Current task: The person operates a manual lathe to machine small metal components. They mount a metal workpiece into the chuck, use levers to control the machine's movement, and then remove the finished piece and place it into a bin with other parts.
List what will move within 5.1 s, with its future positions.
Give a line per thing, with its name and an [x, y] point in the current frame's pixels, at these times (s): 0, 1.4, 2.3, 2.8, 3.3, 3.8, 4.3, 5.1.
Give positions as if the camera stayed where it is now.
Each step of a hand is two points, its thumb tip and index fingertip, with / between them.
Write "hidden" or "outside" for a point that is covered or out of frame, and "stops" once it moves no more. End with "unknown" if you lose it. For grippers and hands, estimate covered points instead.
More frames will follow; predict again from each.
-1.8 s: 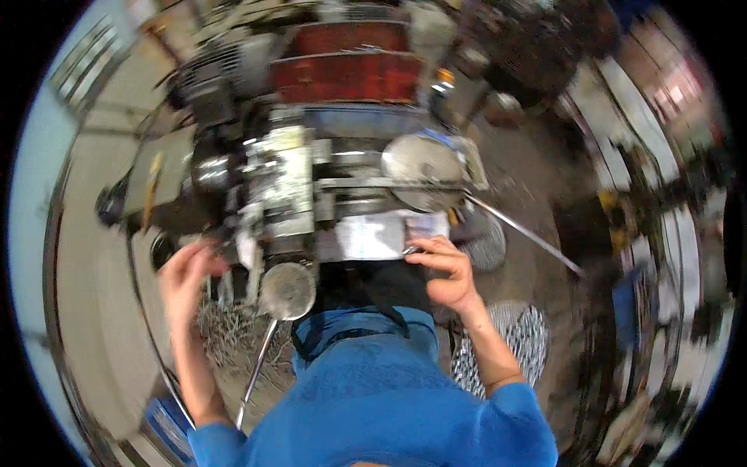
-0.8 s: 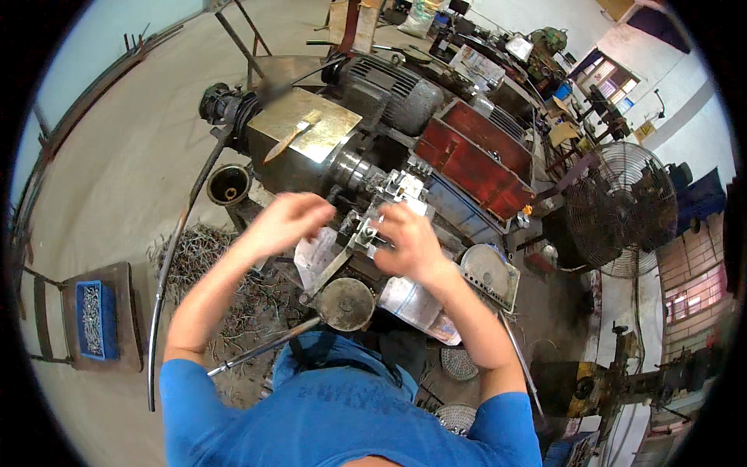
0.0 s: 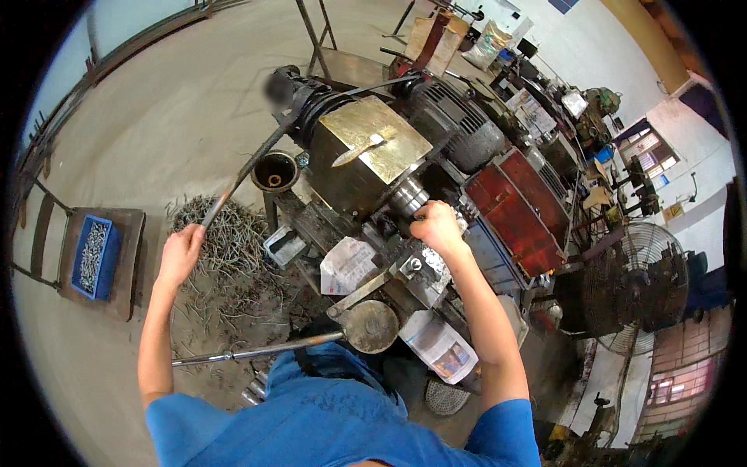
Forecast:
long bent chuck clamping lever: [225, 196] [200, 170] [200, 170] [200, 170] [200, 170] [206, 165] [230, 182] [223, 156]
steel feed lever with round disc: hidden [505, 401] [456, 400] [505, 397] [517, 407] stops
short dark switch lever: hidden [268, 231] [248, 248] [275, 231] [280, 234] hidden hidden hidden
lathe carriage with tool post: [428, 263] [412, 246] [406, 239] [412, 245] [438, 254] stops
left hand: [203, 231]/[196, 239] [259, 239]/[258, 230] [237, 259]/[237, 257] [279, 240]/[266, 231] [275, 248]/[265, 238] [194, 185]/[182, 174] [216, 223]/[203, 208] [210, 189]/[204, 192]
right hand: [417, 227]/[418, 218] [502, 419]/[510, 415] [424, 437]/[432, 437] [501, 413]/[518, 406] [494, 344]/[506, 327] [413, 228]/[416, 224] [413, 234]/[418, 226] [529, 342]/[544, 322]

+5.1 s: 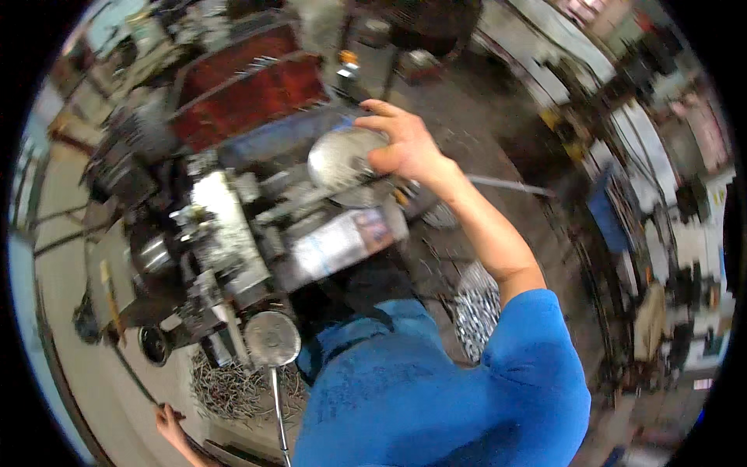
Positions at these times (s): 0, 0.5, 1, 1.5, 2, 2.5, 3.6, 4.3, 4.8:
long bent chuck clamping lever: [140, 385] [122, 364] [147, 390] [164, 435] [164, 435] [164, 435] [130, 389] [166, 393] [148, 407]
small metal workpiece: hidden hidden [488, 265] [254, 284] [233, 290] [218, 289] [190, 226] stops
left hand: [164, 403]/[168, 407] [155, 394]/[156, 397] [174, 407]/[155, 401] [232, 299]/[256, 298] [216, 306]/[235, 305] [212, 301]/[220, 313] [159, 389]/[151, 380] [200, 426]/[192, 428] [161, 438]/[157, 437]
right hand: [379, 150]/[365, 119] [496, 282]/[501, 279] [489, 271]/[494, 269] [297, 313]/[257, 307] [269, 326]/[230, 315] [250, 317]/[220, 314] [207, 249]/[195, 241] [206, 245]/[196, 237] [205, 248]/[190, 240]

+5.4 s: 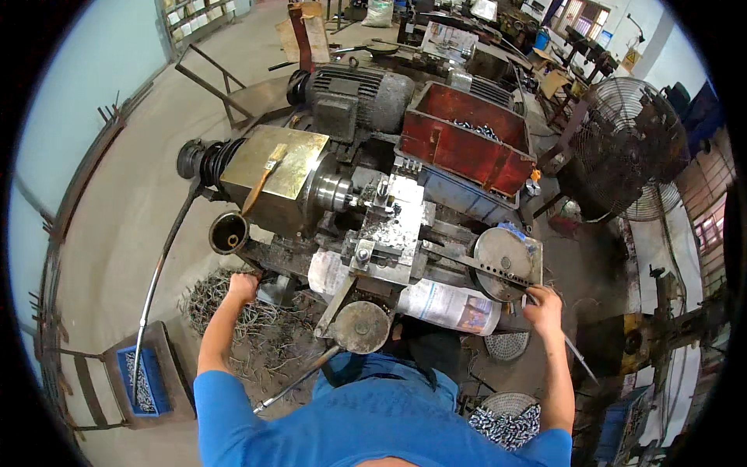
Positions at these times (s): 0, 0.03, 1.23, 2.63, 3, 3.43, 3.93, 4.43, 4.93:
long bent chuck clamping lever: [158, 274] [158, 274] [158, 274] [176, 256] [195, 263] [195, 258] [176, 237] [179, 249] [187, 295]
steel feed lever with round disc: [558, 329] [557, 330] [504, 347] [555, 327] stops
short dark switch lever: [257, 278] [256, 278] [241, 298] hidden hidden hidden hidden hidden hidden
lathe carriage with tool post: [391, 228] [391, 228] [372, 224] [391, 230] stops
small metal workpiece: [354, 200] [354, 200] [354, 200] [344, 195] [352, 197] [487, 101] hidden hidden hidden
small metal workpiece: hidden hidden hidden hidden hidden hidden hidden [501, 413] [414, 290]
left hand: [253, 292]/[251, 286] [254, 291]/[251, 286] [241, 311]/[241, 305] [180, 290]/[168, 296] [202, 303]/[190, 301] [201, 286]/[201, 288] [182, 275]/[184, 276] [187, 284]/[178, 276] [405, 297]/[388, 292]
right hand: [527, 307]/[529, 289] [533, 311]/[535, 292] [497, 391]/[506, 389] [351, 219]/[353, 211] [356, 218]/[360, 212] [489, 152]/[490, 119] [526, 407]/[531, 403] [500, 418]/[507, 415] [429, 338]/[422, 304]

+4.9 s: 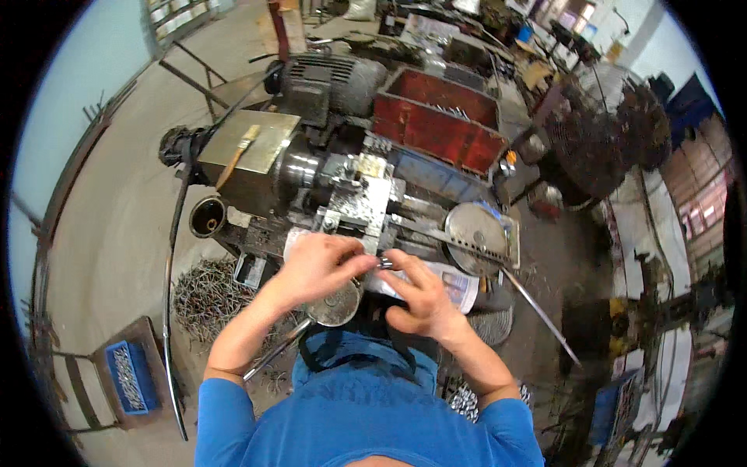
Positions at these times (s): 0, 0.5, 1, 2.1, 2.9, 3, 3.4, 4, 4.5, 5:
long bent chuck clamping lever: [170, 269] [170, 269] [170, 269] [136, 258] [148, 255] stops
steel feed lever with round disc: [535, 306] [535, 306] hidden hidden [531, 307] [522, 315] [479, 331] [520, 320] [542, 302] [548, 287]
short dark switch lever: hidden hidden hidden hidden [227, 273] [223, 277] [216, 300] [226, 265] [245, 269] hidden
lathe carriage with tool post: [361, 198] [361, 198] [361, 198] [361, 198] [358, 210] [357, 210] [343, 204] [352, 203] [359, 202] [359, 202]
small metal workpiece: [384, 263] [346, 244] [340, 178] [336, 175] [321, 179] [321, 179] [321, 179] [321, 179] [321, 179] [314, 178]
left hand: [368, 261]/[353, 259] [338, 251]/[331, 256] [233, 229]/[231, 217] [127, 284]/[124, 280] [233, 279]/[226, 272] [222, 290]/[217, 287] [215, 311]/[214, 311] [229, 271]/[223, 265] [248, 281]/[237, 279] [138, 253]/[136, 254]
right hand: [398, 308]/[388, 271] [359, 283]/[338, 259] [342, 213]/[338, 198] [333, 197]/[332, 186] [539, 333]/[546, 324] [530, 342]/[537, 337] [466, 379]/[477, 373] [529, 342]/[540, 332] [508, 276]/[518, 256] [325, 195]/[325, 187]

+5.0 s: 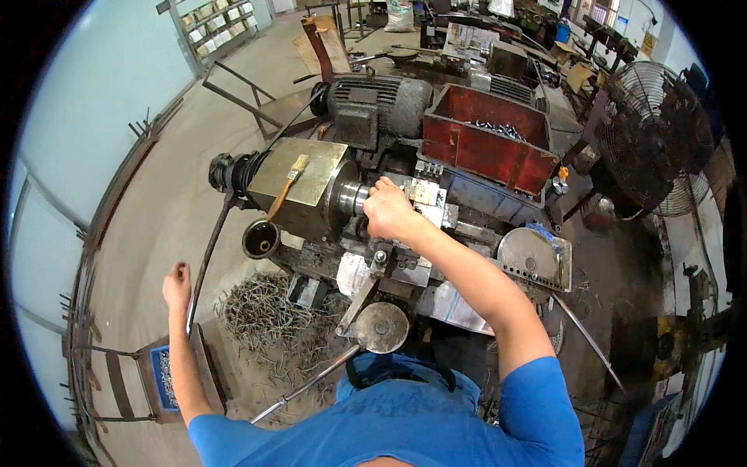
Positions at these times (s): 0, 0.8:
long bent chuck clamping lever: [201, 274] [228, 260]
small metal workpiece: [370, 201] [454, 106]
left hand: [193, 267]/[190, 267] [235, 289]/[231, 293]
right hand: [380, 221]/[381, 213] [447, 160]/[445, 131]

